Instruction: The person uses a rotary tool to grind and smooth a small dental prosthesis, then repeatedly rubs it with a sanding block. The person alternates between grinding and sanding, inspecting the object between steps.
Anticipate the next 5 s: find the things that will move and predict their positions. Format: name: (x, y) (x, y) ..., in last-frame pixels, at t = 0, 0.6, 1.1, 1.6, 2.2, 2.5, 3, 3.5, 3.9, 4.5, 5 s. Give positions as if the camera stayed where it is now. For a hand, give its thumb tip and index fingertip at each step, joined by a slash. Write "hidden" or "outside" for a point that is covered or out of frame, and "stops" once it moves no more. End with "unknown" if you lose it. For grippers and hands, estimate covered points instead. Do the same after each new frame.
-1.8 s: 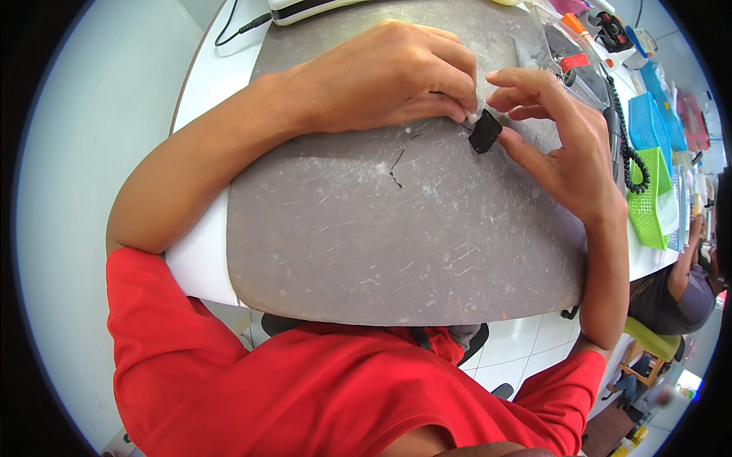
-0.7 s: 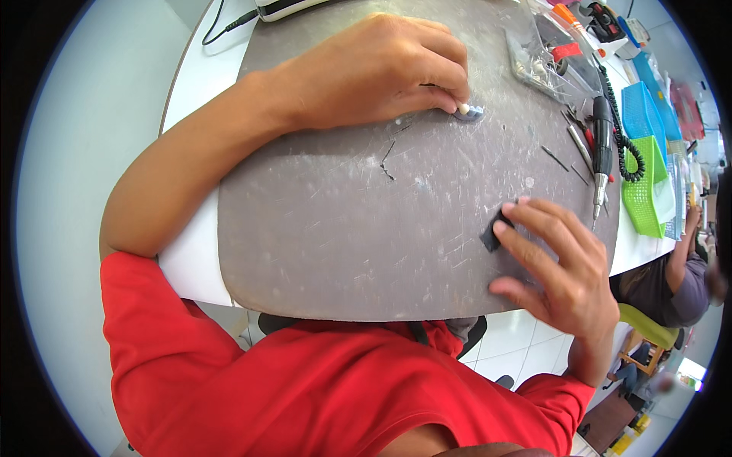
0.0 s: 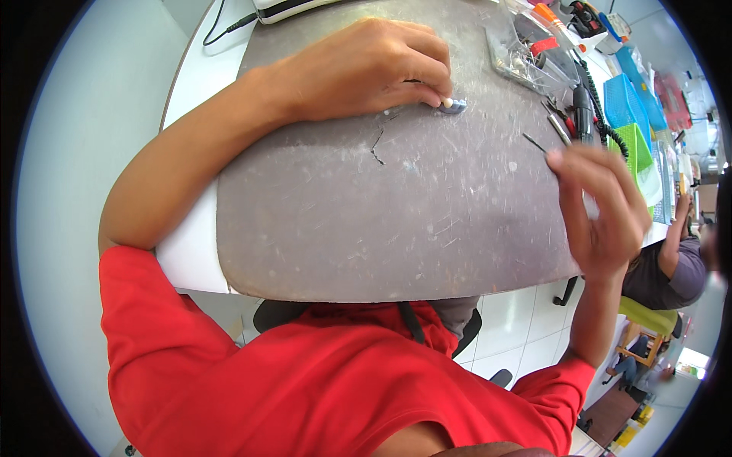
small black sandpaper piece: (484, 200) (467, 95) (459, 103) (457, 101) (457, 91) (465, 100) (474, 96) (475, 88) (473, 84) (463, 88) (461, 93)
right hand: (560, 172)/(552, 155) (492, 102)/(478, 92) (481, 106)/(464, 98) (483, 105)/(468, 95) (477, 100)/(469, 73) (479, 112)/(469, 90) (496, 110)/(483, 95) (495, 95)/(493, 71) (487, 92)/(495, 96) (476, 100)/(486, 99) (475, 102)/(481, 97)

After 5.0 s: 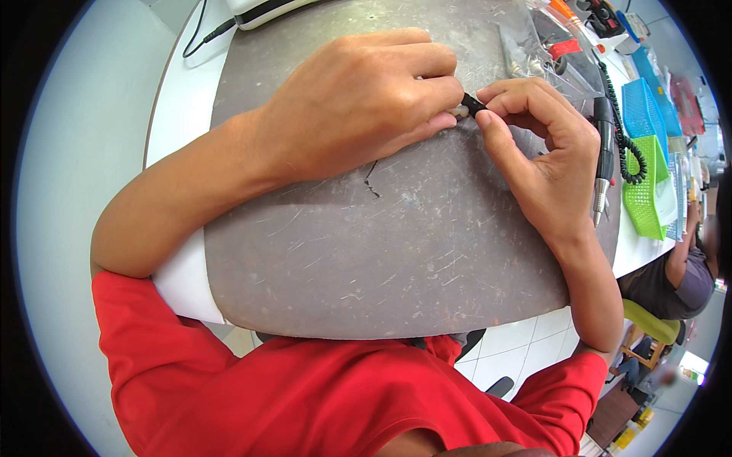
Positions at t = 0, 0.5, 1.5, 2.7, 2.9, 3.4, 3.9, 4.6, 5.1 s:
small blue and white dental prosthesis: (460, 111) (461, 112) (457, 110) (465, 113) (465, 109) (449, 112) (446, 121) (448, 117) (452, 118)
small black sandpaper piece: (472, 105) (474, 105) (469, 103) (475, 103) (486, 96) (527, 90) (506, 134) (452, 156) (476, 137)
left hand: (439, 122)/(442, 105) (441, 123)/(442, 104) (438, 120)/(438, 103) (449, 116)/(441, 104) (443, 119)/(445, 101) (430, 103)/(488, 91) (435, 111)/(431, 99) (443, 109)/(427, 101) (439, 106)/(425, 97)
right hand: (488, 116)/(494, 110) (488, 114)/(493, 107) (483, 116)/(486, 109) (488, 109)/(493, 107) (500, 104)/(506, 104) (547, 103)/(534, 80) (520, 134)/(513, 123) (473, 164)/(470, 150) (487, 138)/(481, 127)

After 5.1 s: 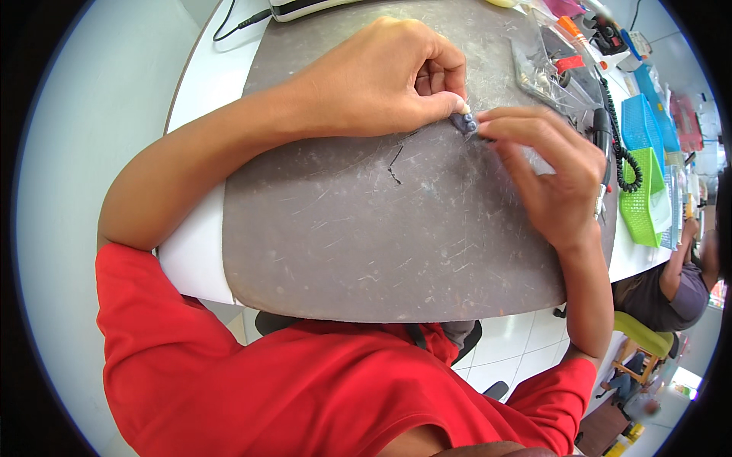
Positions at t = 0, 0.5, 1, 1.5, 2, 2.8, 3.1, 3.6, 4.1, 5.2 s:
small blue and white dental prosthesis: (464, 120) (463, 121) (462, 119) (465, 122) (445, 114) (461, 118) (461, 118) (445, 117) (472, 128) (473, 128)
small black sandpaper piece: (485, 137) (480, 115) (478, 118) (484, 115) (483, 116) (480, 113) (499, 111) (530, 110) (486, 162) (516, 111)
left hand: (454, 109)/(442, 100) (461, 109)/(450, 103) (465, 106)/(451, 103) (462, 108)/(450, 104) (457, 101)/(450, 103) (456, 115)/(444, 108) (457, 118)/(446, 107) (443, 110)/(463, 117) (445, 118)/(460, 113) (449, 127)/(457, 118)
right hand: (495, 139)/(490, 128) (504, 117)/(497, 106) (502, 119)/(494, 107) (490, 124)/(482, 100) (483, 128)/(480, 104) (485, 122)/(482, 106) (486, 119)/(484, 105) (536, 108)/(533, 94) (504, 162)/(501, 157) (538, 112)/(530, 102)

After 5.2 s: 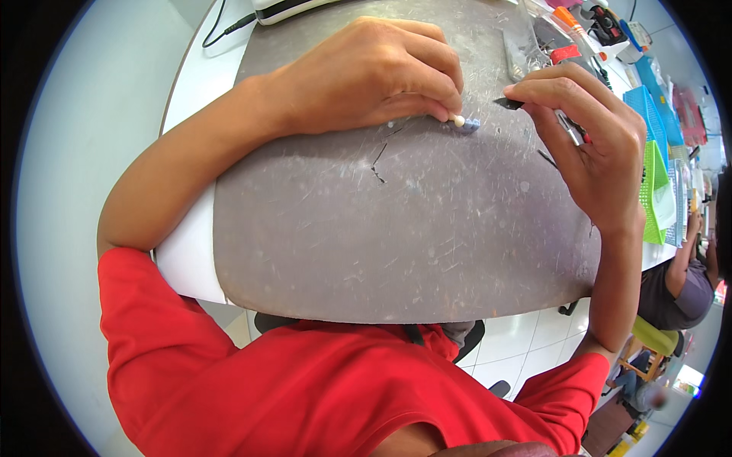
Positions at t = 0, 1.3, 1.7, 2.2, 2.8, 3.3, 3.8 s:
small black sandpaper piece: (508, 103) (477, 118) (472, 113) (475, 120) (474, 118) (474, 115) (490, 105)
right hand: (531, 103)/(522, 93) (496, 119)/(485, 110) (496, 127)/(499, 85) (489, 126)/(479, 102) (488, 126)/(481, 113) (490, 122)/(482, 108) (512, 114)/(508, 97)

